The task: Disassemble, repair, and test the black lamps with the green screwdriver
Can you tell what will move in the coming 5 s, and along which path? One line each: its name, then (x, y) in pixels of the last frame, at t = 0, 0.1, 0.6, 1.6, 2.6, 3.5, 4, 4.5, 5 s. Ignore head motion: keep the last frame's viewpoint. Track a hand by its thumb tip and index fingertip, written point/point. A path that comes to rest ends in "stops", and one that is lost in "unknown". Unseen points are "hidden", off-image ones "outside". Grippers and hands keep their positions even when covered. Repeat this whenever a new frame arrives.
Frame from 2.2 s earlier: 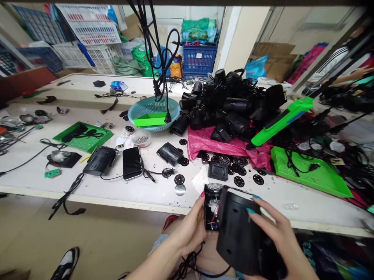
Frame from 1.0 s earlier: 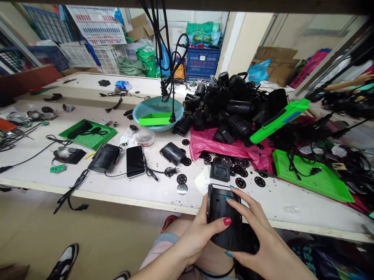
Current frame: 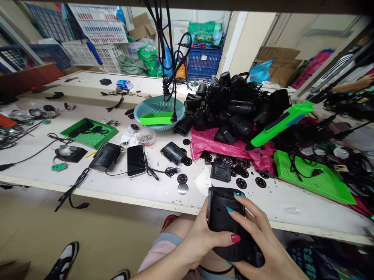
black lamp with power cord: (226, 221) (226, 221) (227, 220) (222, 220) (225, 221) (225, 218) (206, 187) (207, 186) (221, 212)
left hand: (240, 238)/(229, 199) (240, 238)/(229, 198) (245, 240)/(228, 197) (237, 236)/(225, 202) (239, 235)/(229, 205) (238, 235)/(227, 205) (208, 187)/(211, 187) (212, 187)/(210, 186) (230, 223)/(220, 194)
right hand: (241, 246)/(227, 213) (240, 247)/(227, 215) (235, 212)/(239, 190) (227, 211)/(219, 200) (237, 197)/(229, 184) (234, 191)/(229, 180) (228, 204)/(225, 200) (220, 217)/(217, 213) (230, 197)/(223, 189)

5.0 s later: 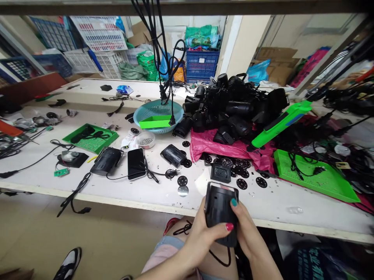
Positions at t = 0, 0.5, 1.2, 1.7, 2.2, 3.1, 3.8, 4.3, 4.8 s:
black lamp with power cord: (221, 213) (219, 225) (214, 212) (216, 214) (216, 213) (229, 215) (222, 208) (219, 207) (210, 205)
green electric screwdriver: (280, 124) (280, 124) (291, 149) (305, 201) (303, 194) (360, 229) (344, 258) (314, 265) (330, 257)
left hand: (230, 224)/(220, 195) (229, 238)/(219, 203) (215, 210)/(215, 206) (217, 213)/(215, 201) (224, 209)/(218, 197) (242, 215)/(233, 198) (230, 206)/(225, 194) (230, 206)/(222, 193) (215, 200)/(212, 192)
right hand: (231, 198)/(224, 190) (225, 209)/(218, 202) (266, 157)/(270, 150) (312, 203)/(286, 191) (278, 210)/(261, 202) (324, 238)/(277, 208) (333, 269)/(297, 244) (301, 263)/(267, 244) (319, 251)/(294, 225)

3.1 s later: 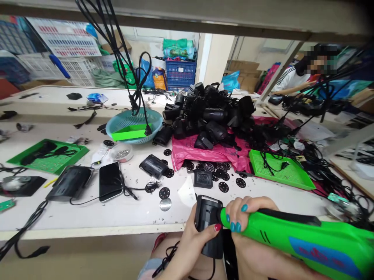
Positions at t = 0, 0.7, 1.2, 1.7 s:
black lamp with power cord: (210, 226) (203, 219) (200, 219) (190, 218)
green electric screwdriver: (295, 236) (284, 270) outside (282, 263)
left hand: (220, 224)/(214, 206) (210, 216)/(206, 203) (209, 217)/(202, 202) (194, 213)/(193, 202)
right hand: (282, 240)/(247, 213) (292, 271)/(261, 252) (267, 271)/(237, 258) (282, 252)/(261, 229)

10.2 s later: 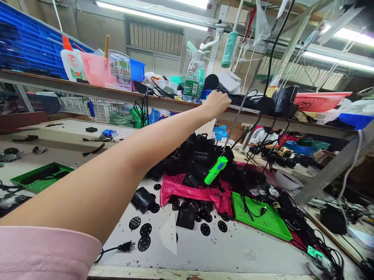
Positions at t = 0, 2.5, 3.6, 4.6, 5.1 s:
black lamp with bracket and cord: hidden (87, 192) (179, 248) (171, 255) (174, 257)
green electric screwdriver: (216, 170) (216, 170) (216, 170) (217, 197) (207, 223)

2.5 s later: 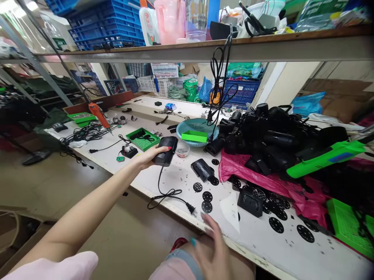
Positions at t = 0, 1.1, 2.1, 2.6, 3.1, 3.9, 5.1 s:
black lamp with bracket and cord: (165, 151) (248, 227) (236, 226) (241, 231) (241, 227) (242, 225) (239, 219)
green electric screwdriver: (324, 159) (324, 159) (336, 202) (338, 244) (338, 245) (338, 246) (314, 262)
left hand: (172, 149)/(170, 148) (258, 228)/(250, 222) (239, 225)/(238, 220) (246, 228)/(242, 221) (245, 224)/(242, 218) (250, 224)/(246, 215) (250, 219)/(243, 210)
right hand: (197, 236)/(204, 216) (258, 274)/(249, 268) (311, 187)/(305, 185) (356, 247)/(318, 223) unknown

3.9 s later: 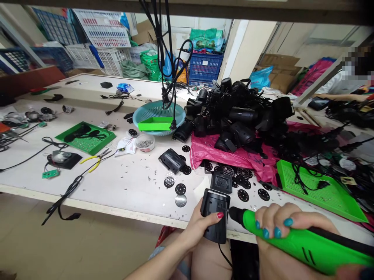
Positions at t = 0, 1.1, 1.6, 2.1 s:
black lamp with bracket and cord: (215, 216) (211, 212) (203, 209) (205, 208)
green electric screwdriver: (310, 245) (290, 276) (315, 276) (315, 265)
left hand: (222, 215)/(218, 203) (221, 211)/(214, 200) (208, 205)/(205, 198) (212, 203)/(210, 195)
right hand: (339, 255)/(287, 225) (280, 271)/(254, 251) outside/(283, 249) (288, 244)/(260, 227)

